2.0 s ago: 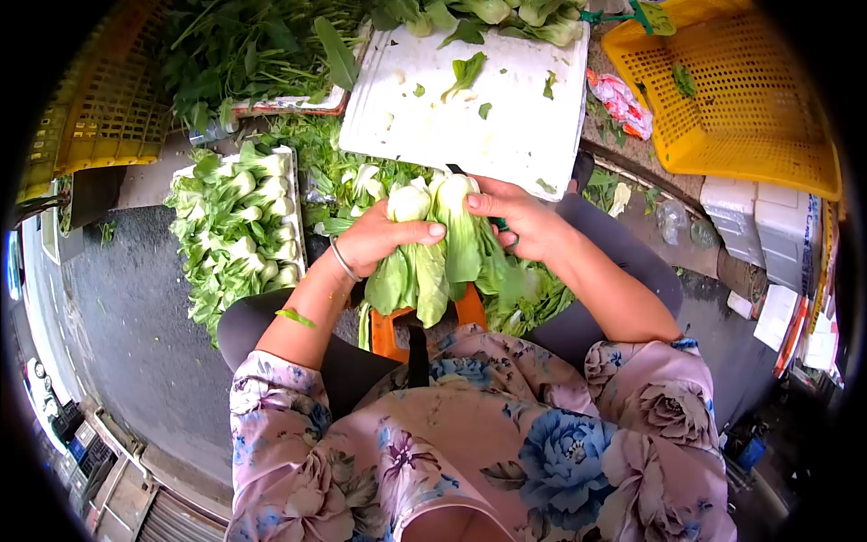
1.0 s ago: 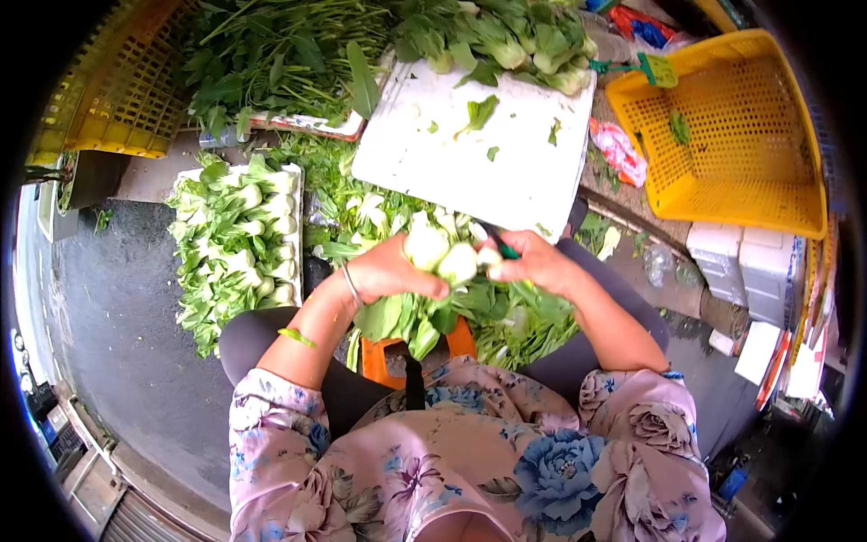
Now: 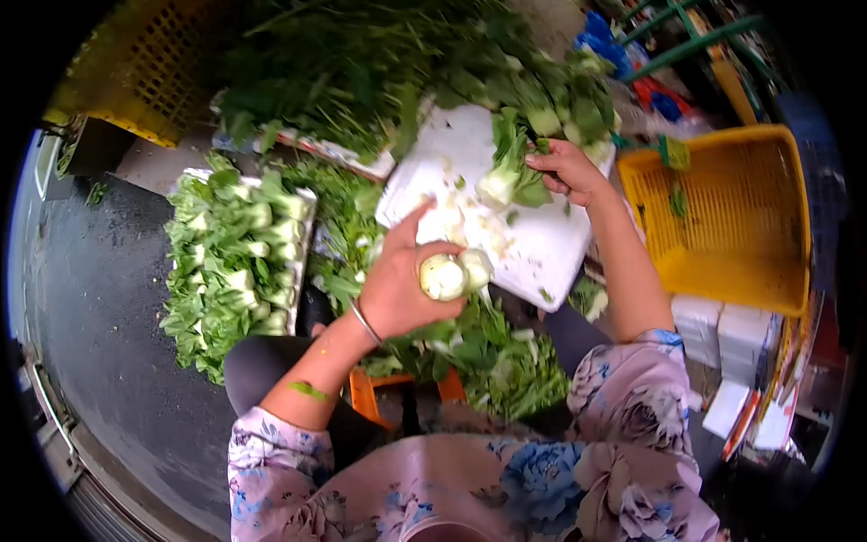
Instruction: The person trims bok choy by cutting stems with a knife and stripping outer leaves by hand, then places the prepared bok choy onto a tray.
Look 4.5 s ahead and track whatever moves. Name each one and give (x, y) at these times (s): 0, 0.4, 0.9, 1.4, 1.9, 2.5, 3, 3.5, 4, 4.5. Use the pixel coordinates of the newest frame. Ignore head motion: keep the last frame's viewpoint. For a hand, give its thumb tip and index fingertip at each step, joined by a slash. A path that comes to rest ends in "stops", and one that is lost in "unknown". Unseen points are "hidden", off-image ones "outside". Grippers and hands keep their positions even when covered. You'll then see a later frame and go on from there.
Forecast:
small green-handled knife: (539, 149) (528, 286) (514, 297) hidden hidden (541, 286) (533, 292) (526, 297) (519, 303) (475, 326)
bunch of bok choy: (452, 276) (498, 369) (488, 328) (493, 335) (485, 333) (471, 318) (488, 329) (518, 292) (250, 366) (232, 321)
bok choy head: (509, 169) (506, 314) (491, 280) (509, 289) (494, 283) hidden hidden hidden hidden hidden
left hand: (456, 296)/(457, 256) (488, 378)/(527, 344) (493, 322)/(493, 298) (489, 332)/(506, 305) (474, 336)/(482, 308) (474, 284)/(479, 261) (495, 318)/(505, 303) (511, 349)/(507, 286) (270, 369)/(248, 346) (228, 338)/(233, 316)
right hand: (529, 158)/(526, 155) (520, 294)/(514, 297) (517, 309)/(516, 264) (542, 296)/(525, 277) (518, 293)/(515, 280) (537, 303)/(519, 287) (529, 282)/(523, 260) (594, 247)/(572, 234) (505, 297)/(503, 284) (461, 324)/(467, 319)

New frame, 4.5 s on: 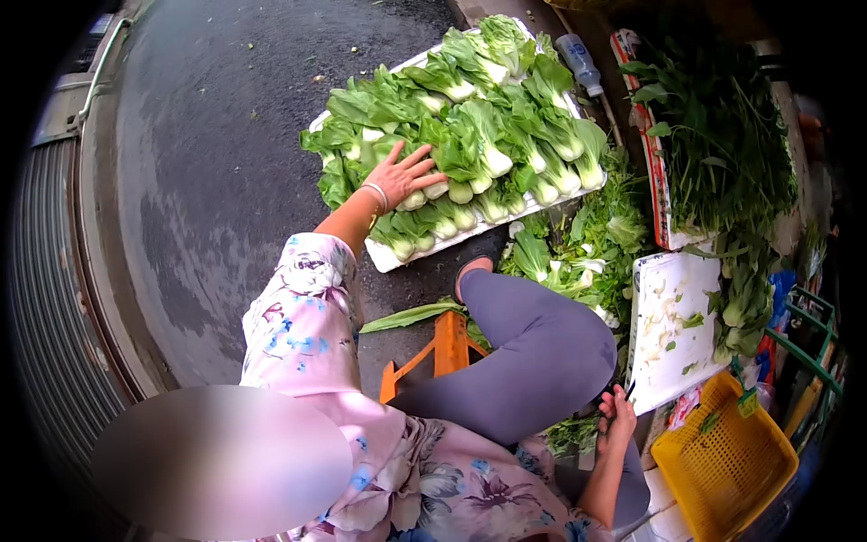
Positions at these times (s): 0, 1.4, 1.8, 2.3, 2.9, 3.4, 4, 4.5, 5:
small green-handled knife: (623, 400) hidden (709, 366) (694, 435) (691, 411) (693, 412) stops
large bok choy head: hidden (731, 292) (699, 320) (685, 371) (680, 364) (680, 374) (673, 375) (663, 396) (658, 403)
left hand: (411, 185)/(445, 177) (690, 379)/(698, 369) (686, 370)/(706, 360) (682, 404)/(706, 373) (675, 400)/(696, 364) (678, 407)/(696, 383) (672, 401)/(691, 380) (665, 415)/(679, 401) (662, 416)/(676, 409)
right hand: (622, 391)/(617, 388) (736, 313)/(728, 312) (708, 354)/(709, 356) (709, 429)/(702, 410) (693, 419)/(711, 398) (695, 418)/(708, 394) (693, 414)/(703, 395) (687, 422)/(700, 394) (686, 407)/(681, 389)

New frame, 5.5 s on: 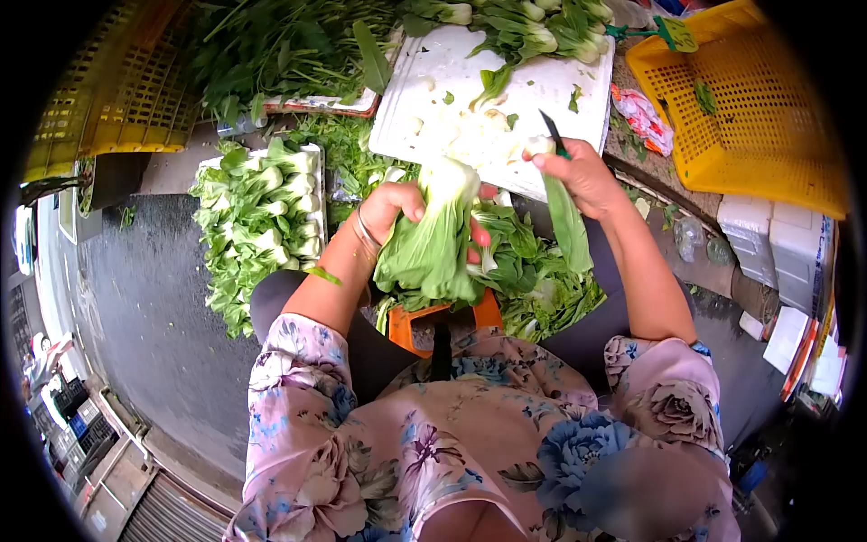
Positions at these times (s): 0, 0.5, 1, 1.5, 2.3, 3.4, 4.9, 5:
small green-handled knife: (555, 140) (525, 148) (511, 153) (558, 134) hidden hidden (484, 160) (486, 159)
large bok choy head: (439, 228) (399, 157) (433, 141) (441, 164) (413, 166) (448, 175) (478, 208) (477, 207)
bok choy head: (528, 39) (528, 39) (528, 39) (528, 39) (528, 39) (475, 121) (479, 150) (479, 149)
broad bok choy leaf: hidden hidden (465, 150) (501, 166) (500, 248) hidden hidden hidden
left hand: (415, 213)/(496, 194) (376, 131)/(415, 129) (404, 122)/(416, 120) (447, 156)/(444, 131) (429, 195)/(425, 162) (461, 208)/(459, 158) (471, 206)/(473, 178) (471, 204)/(473, 177)
right hand: (531, 158)/(524, 152) (497, 159)/(490, 166) (484, 151)/(486, 146) (534, 130)/(534, 131) (522, 213)/(523, 213) (490, 136)/(500, 100) (488, 171)/(496, 130) (490, 168)/(496, 129)

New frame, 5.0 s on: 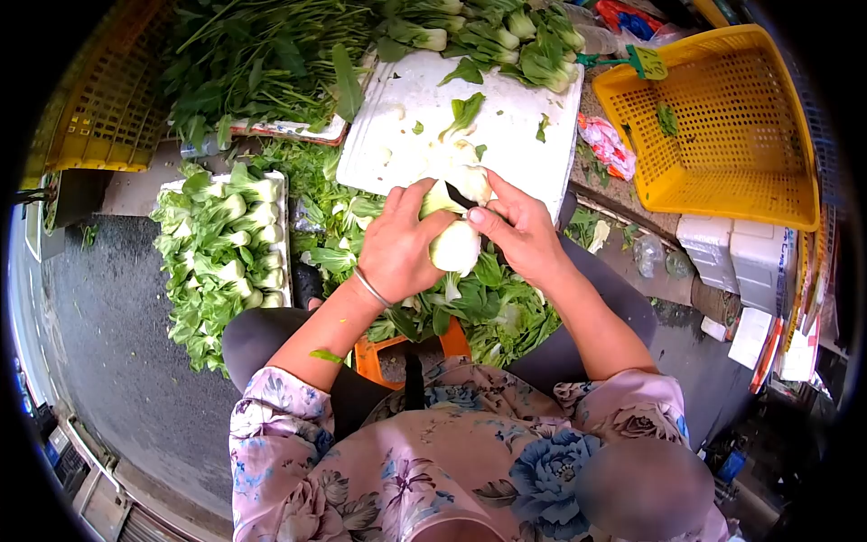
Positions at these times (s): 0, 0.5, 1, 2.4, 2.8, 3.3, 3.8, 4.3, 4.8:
small green-handled knife: (466, 202) (498, 201) (525, 200) hidden hidden (555, 175) (525, 205) (493, 220) (497, 221)
large bok choy head: (455, 249) (456, 258) (439, 259) (421, 200) (423, 198) (455, 275) (463, 303) (467, 293) (464, 302)
bok choy head: (459, 191) (463, 201) (477, 245) (461, 160) (460, 142) (504, 233) (494, 265) (492, 256) (489, 263)
bok choy head: (549, 69) (549, 69) (549, 69) (549, 69) (543, 69) (531, 181) (488, 200) (485, 194) (482, 205)
left hand: (449, 246)/(452, 219) (454, 259)/(459, 227) (457, 289)/(462, 249) (433, 218)/(426, 183) (443, 215)/(426, 158) (469, 314)/(492, 202) (467, 313)/(486, 234) (466, 298)/(480, 227) (461, 306)/(482, 237)
right hand: (473, 213)/(475, 169) (498, 207)/(484, 187) (506, 205)/(512, 177) (568, 84)/(563, 90) (560, 73)/(565, 82) (520, 204)/(534, 154) (487, 224)/(495, 169) (494, 233)/(497, 171) (497, 235)/(491, 182)

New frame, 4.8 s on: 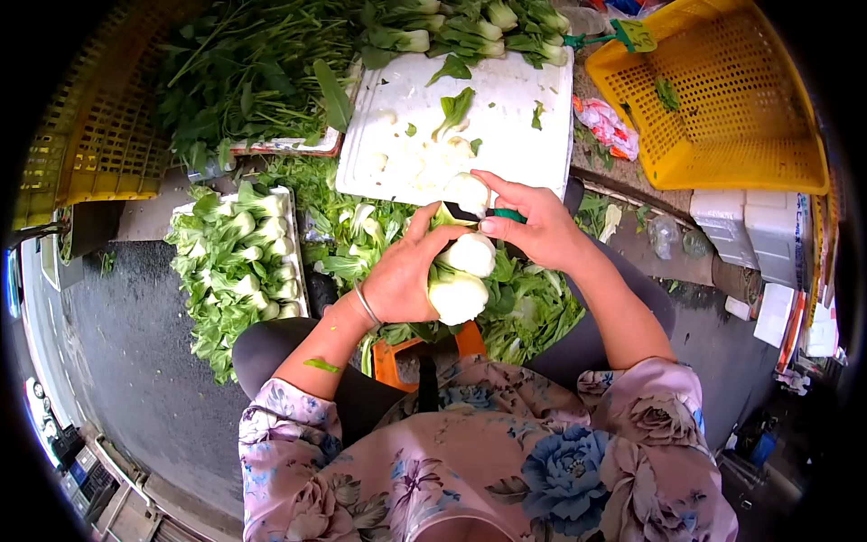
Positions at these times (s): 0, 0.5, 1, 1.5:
small green-handled knife: (484, 213) (514, 207) (500, 210) (506, 215)
large bok choy head: (458, 297) (462, 311) (454, 325) (442, 318)
bok choy head: (469, 255) (476, 270) (471, 287) (469, 285)
bok choy head: (463, 198) (474, 215) (481, 238) (478, 235)
left hand: (457, 302)/(470, 230) (465, 314)/(480, 244) (456, 316)/(473, 259) (442, 354)/(475, 268)
right hand: (484, 227)/(475, 175) (506, 216)/(490, 189) (512, 219)/(489, 205) (490, 244)/(479, 215)

